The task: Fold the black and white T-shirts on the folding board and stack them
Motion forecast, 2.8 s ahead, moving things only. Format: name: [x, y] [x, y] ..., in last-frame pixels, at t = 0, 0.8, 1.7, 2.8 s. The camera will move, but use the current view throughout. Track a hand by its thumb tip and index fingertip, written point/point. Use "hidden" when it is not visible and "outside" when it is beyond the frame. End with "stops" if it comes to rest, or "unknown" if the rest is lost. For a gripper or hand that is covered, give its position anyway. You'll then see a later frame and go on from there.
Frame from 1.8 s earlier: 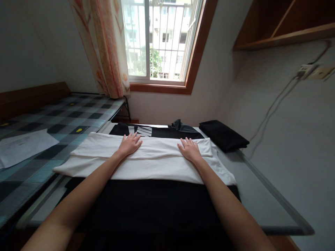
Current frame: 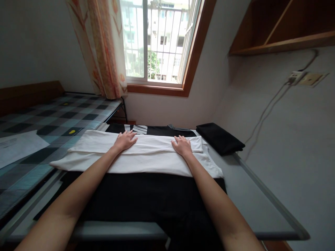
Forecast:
left hand: [136, 138]/[136, 133] [147, 144]/[148, 142] [156, 151]/[157, 152] [156, 153]/[158, 155]
right hand: [172, 141]/[174, 137] [173, 143]/[175, 140] [202, 152]/[198, 151] [205, 150]/[204, 151]

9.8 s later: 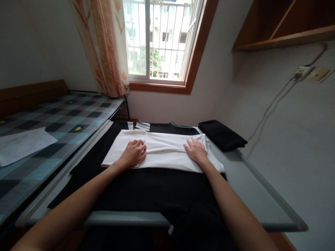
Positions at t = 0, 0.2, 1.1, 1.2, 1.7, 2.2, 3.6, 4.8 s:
left hand: [146, 152]/[145, 152] [143, 153]/[144, 152] [144, 150]/[147, 145] [143, 147]/[146, 142] [143, 147]/[146, 141] [145, 154]/[148, 145] stops
right hand: [185, 145]/[187, 140] [185, 145]/[187, 140] [185, 145]/[187, 141] [185, 145]/[187, 141] [185, 145]/[187, 140] [185, 145]/[187, 141] [185, 145]/[186, 141] [203, 140]/[206, 141]

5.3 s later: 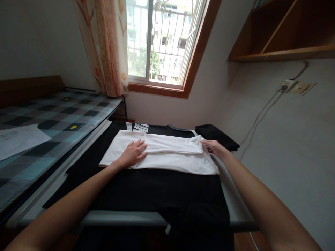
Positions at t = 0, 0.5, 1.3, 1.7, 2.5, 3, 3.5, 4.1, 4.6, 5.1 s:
white T-shirt: [159, 151] [159, 151] [150, 150] [148, 150] [147, 150] stops
left hand: [147, 153]/[148, 146] [147, 153]/[148, 146] [154, 158]/[156, 152] [159, 164]/[161, 163] [155, 167]/[155, 166] [155, 170]/[154, 168] [154, 171]/[153, 169] [151, 157]/[150, 157] [150, 156]/[154, 149] [151, 163]/[156, 152]

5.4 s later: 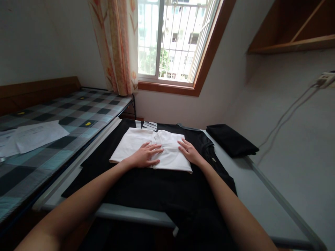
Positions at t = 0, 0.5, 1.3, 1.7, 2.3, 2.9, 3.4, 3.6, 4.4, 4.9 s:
right hand: [179, 147]/[177, 142] [179, 147]/[177, 142] [179, 147]/[178, 142] [179, 147]/[177, 142] [179, 147]/[177, 142] [171, 146]/[170, 138] [165, 153]/[164, 144] [174, 148]/[171, 142] [169, 135]/[168, 130] [163, 129]/[163, 129]

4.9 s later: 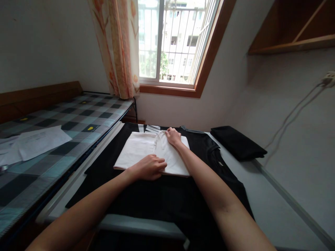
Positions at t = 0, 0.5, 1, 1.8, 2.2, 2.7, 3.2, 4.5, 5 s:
white T-shirt: [155, 152] [156, 152] [157, 153] [157, 153] [157, 153] [158, 152] [169, 153] [191, 156] [174, 155]
left hand: [160, 172]/[162, 172] [164, 162]/[165, 158] [165, 164]/[166, 154] [166, 164]/[168, 154] [165, 164]/[167, 154] [165, 162]/[167, 153] [162, 158]/[162, 153] [162, 155]/[162, 154] [160, 146]/[160, 144]
right hand: [166, 132]/[166, 133] [160, 142]/[160, 137] [171, 143]/[171, 139] [186, 148]/[184, 144] [186, 147]/[190, 154] [186, 148]/[190, 142] [196, 151]/[199, 148] [215, 143]/[213, 141] [180, 140]/[179, 138]

